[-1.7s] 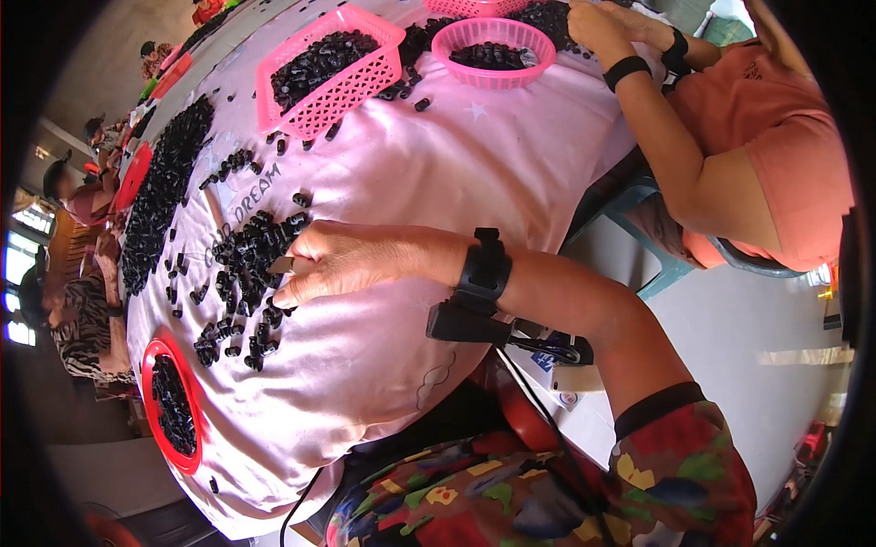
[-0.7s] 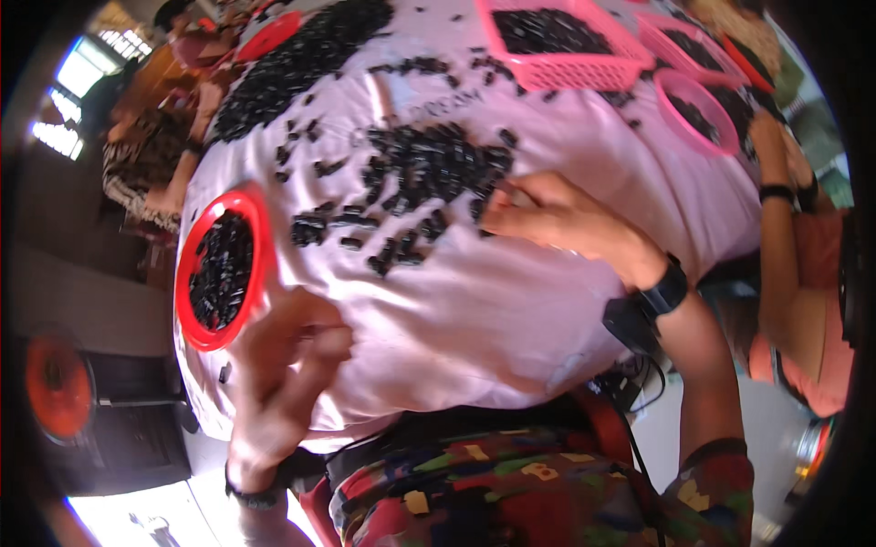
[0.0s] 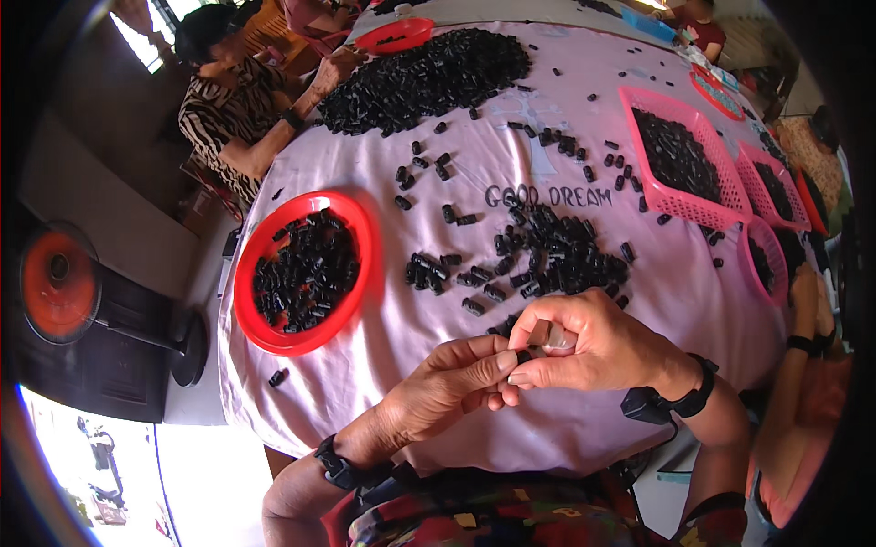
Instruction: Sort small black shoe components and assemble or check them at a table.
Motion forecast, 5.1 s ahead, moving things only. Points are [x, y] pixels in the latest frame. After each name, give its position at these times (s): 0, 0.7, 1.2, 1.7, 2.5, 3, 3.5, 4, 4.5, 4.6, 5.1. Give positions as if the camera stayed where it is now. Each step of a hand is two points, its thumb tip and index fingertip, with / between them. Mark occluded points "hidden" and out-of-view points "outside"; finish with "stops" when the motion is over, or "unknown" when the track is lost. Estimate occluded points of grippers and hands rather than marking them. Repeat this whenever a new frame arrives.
white-handled utility knife: [554, 338] [542, 302] [542, 312] [540, 310] [553, 306] [562, 285] [562, 296] [560, 292] [558, 298] [560, 298] [568, 298]
small black plastic cord lock: [521, 358] [498, 307] [509, 319] [511, 318] [507, 302] [520, 314] [515, 308] [515, 311] [515, 309] [517, 312] [523, 310]
left hand: [504, 351]/[525, 359] [484, 298]/[509, 294] [497, 309]/[523, 302] [501, 305]/[522, 298] [491, 303]/[505, 295] [501, 311]/[522, 325] [501, 315]/[513, 309] [498, 310]/[512, 304] [501, 314]/[509, 307] [502, 315]/[510, 308] [510, 310]/[516, 308]
right hand: [525, 376]/[523, 350] [506, 332]/[526, 302] [504, 349]/[539, 311] [503, 343]/[542, 310] [518, 322]/[520, 291] [526, 297]/[523, 300] [526, 304]/[520, 294] [527, 306]/[512, 299] [523, 317]/[507, 288] [520, 312]/[507, 291] [529, 308]/[517, 290]

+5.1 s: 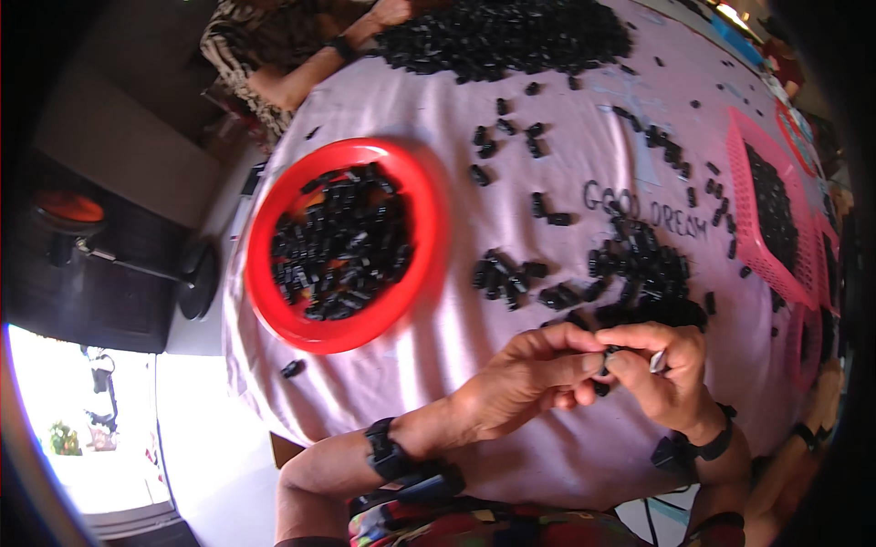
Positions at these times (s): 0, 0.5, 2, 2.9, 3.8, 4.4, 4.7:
white-handled utility knife: [658, 361] [638, 349] [621, 362] [621, 364] [631, 345] [663, 353] [647, 342]
small black plastic cord lock: [606, 360] [593, 359] [595, 360] [597, 362] [466, 290] hidden hidden
left hand: [593, 357]/[598, 351] [575, 356]/[598, 336] [576, 361]/[591, 346] [578, 367]/[592, 351] [448, 303]/[455, 285] [294, 311]/[313, 272] [283, 356]/[304, 345]
right hand: [613, 358]/[606, 334] [600, 378]/[621, 337] [580, 398]/[627, 358] [579, 399]/[632, 364] [601, 377]/[628, 352] [671, 384]/[684, 380] [669, 380]/[678, 369]

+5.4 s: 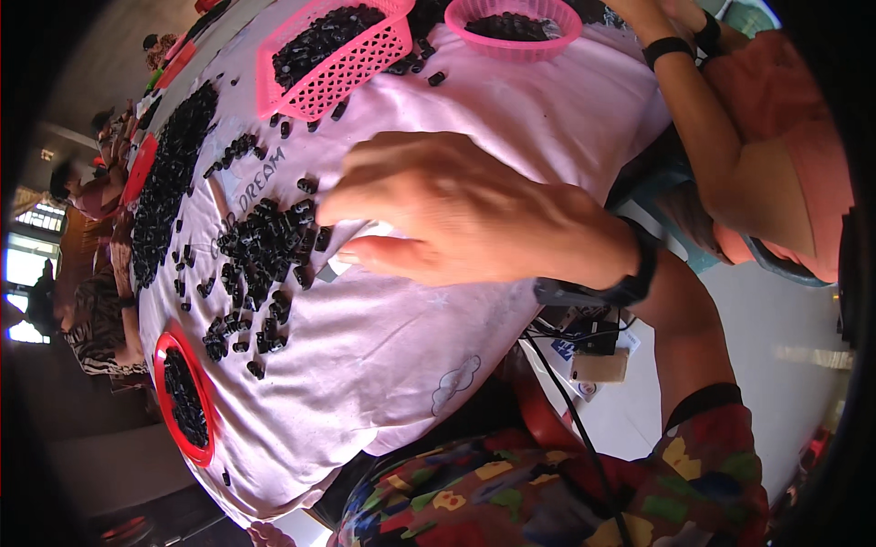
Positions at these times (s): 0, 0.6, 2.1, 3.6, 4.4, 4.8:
white-handled utility knife: [359, 248] [363, 243] [363, 243] [360, 247] [297, 212] [251, 247]
left hand: [242, 522]/[245, 513] [278, 535]/[283, 526] [283, 500]/[295, 494] [271, 539]/[286, 525] [282, 499]/[297, 481] [268, 442]/[278, 418]
right hand: [364, 243]/[375, 224] [567, 307]/[568, 305] [548, 201]/[546, 197] [397, 246]/[365, 232] [308, 206]/[319, 200] [237, 243]/[254, 253]

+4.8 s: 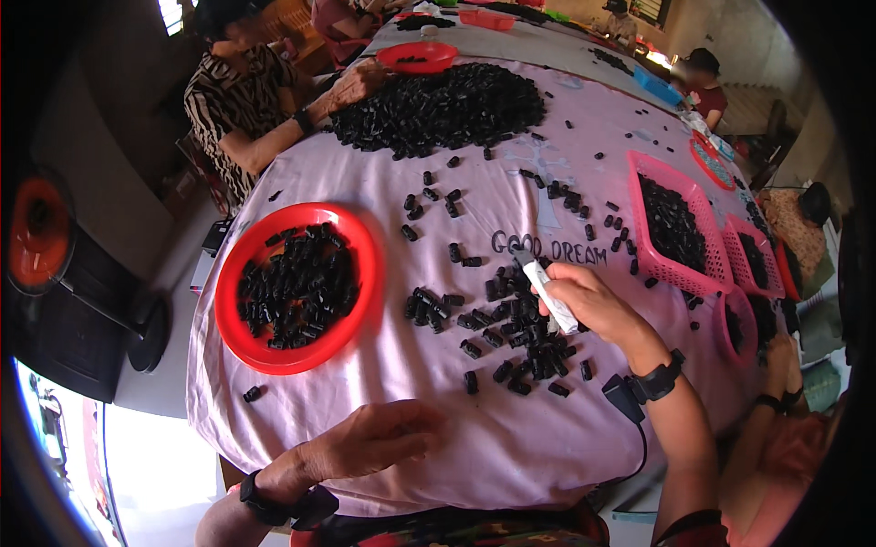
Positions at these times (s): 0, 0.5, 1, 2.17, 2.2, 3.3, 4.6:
white-handled utility knife: [549, 294] [618, 202] [575, 274] [660, 323] [652, 321] [553, 309] [553, 320]
small black plastic cord lock: hidden hidden hidden hidden hidden [472, 379] [516, 337]
left hand: [431, 446]/[442, 428] [526, 448]/[542, 435] outside/[537, 494] [552, 516]/[550, 499] [543, 514]/[541, 497] [480, 397]/[486, 365] [496, 341]/[507, 329]
right hand: [552, 284]/[544, 299] [616, 186]/[594, 215] [568, 266]/[557, 281] [629, 317]/[605, 312] [617, 315]/[596, 313] [547, 339]/[544, 323] [530, 346]/[528, 329]

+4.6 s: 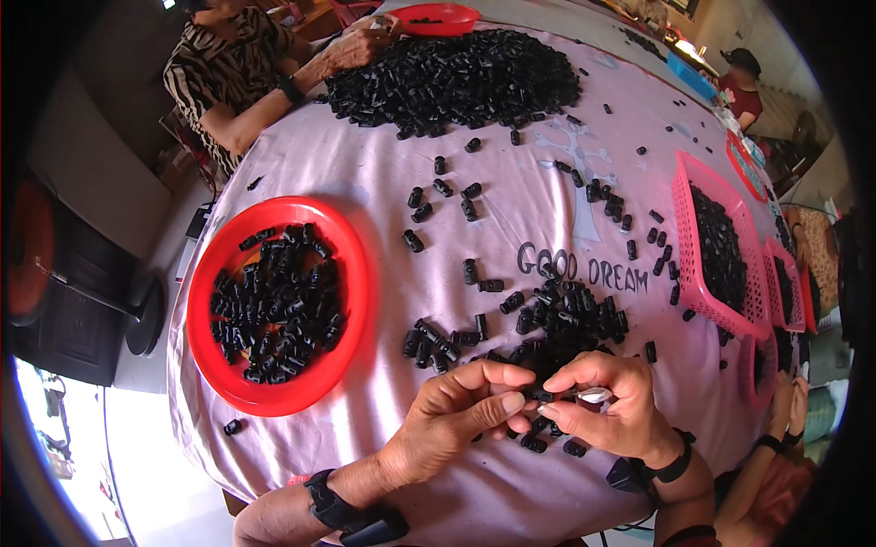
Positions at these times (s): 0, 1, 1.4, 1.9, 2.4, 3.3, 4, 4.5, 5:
white-handled utility knife: [591, 395] [573, 386] [571, 407] [571, 406] [574, 411] [582, 406] [583, 408] [578, 417] [577, 407]
small black plastic cord lock: [538, 395] [520, 397] [529, 409] [530, 402] [529, 405] [528, 402] [533, 404] [533, 413] [523, 400]
left hand: [513, 399]/[527, 381] [509, 390]/[529, 368] [518, 403]/[533, 368] [524, 411]/[536, 398] [520, 402]/[540, 400] [514, 409]/[529, 387] [513, 405]/[533, 383] [520, 406]/[540, 387] [507, 399]/[531, 377]
right hand: [554, 408]/[555, 389] [564, 398]/[558, 377] [536, 434]/[532, 384] [538, 425]/[535, 382] [539, 427]/[532, 383] [539, 422]/[543, 394] [548, 422]/[541, 379] [541, 433]/[535, 386] [546, 423]/[552, 391]

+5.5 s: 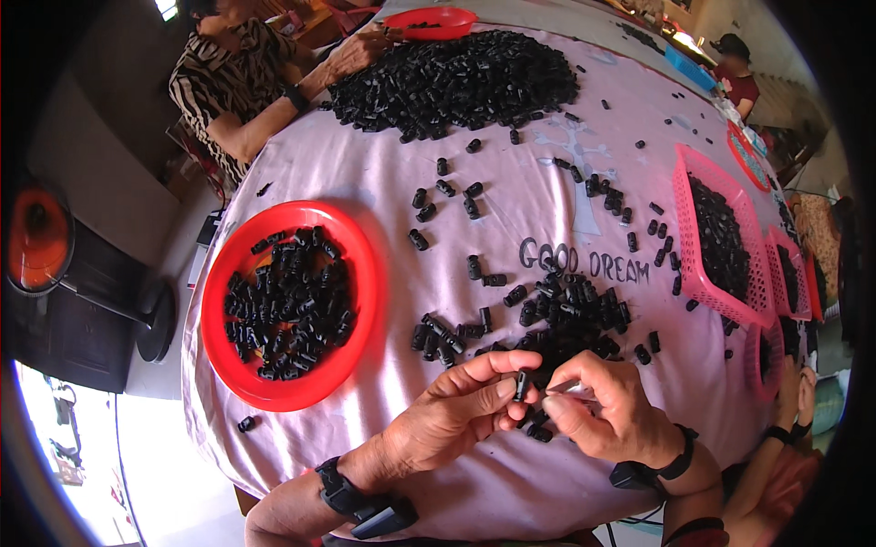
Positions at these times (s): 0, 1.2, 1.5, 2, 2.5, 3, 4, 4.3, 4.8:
white-handled utility knife: [575, 390] [576, 398] [587, 395] [579, 400] [582, 407] [578, 410] [579, 410] [587, 401] [591, 384]
small black plastic cord lock: [521, 386] [536, 390] [535, 382] [528, 396] [535, 399] [530, 400] [528, 409] [531, 396] [534, 390]
left hand: [507, 384]/[534, 358] [514, 392]/[530, 375] [511, 380]/[531, 367] [516, 386]/[537, 374] [519, 390]/[541, 379] [524, 395]/[545, 383] [513, 383]/[536, 386] [511, 385]/[531, 385] [509, 396]/[526, 376]
right hand: [552, 402]/[558, 384] [552, 406]/[546, 370] [551, 407]/[552, 379] [535, 420]/[558, 396] [536, 419]/[538, 373] [535, 417]/[538, 377] [543, 429]/[532, 381] [549, 419]/[547, 378] [559, 395]/[553, 374]

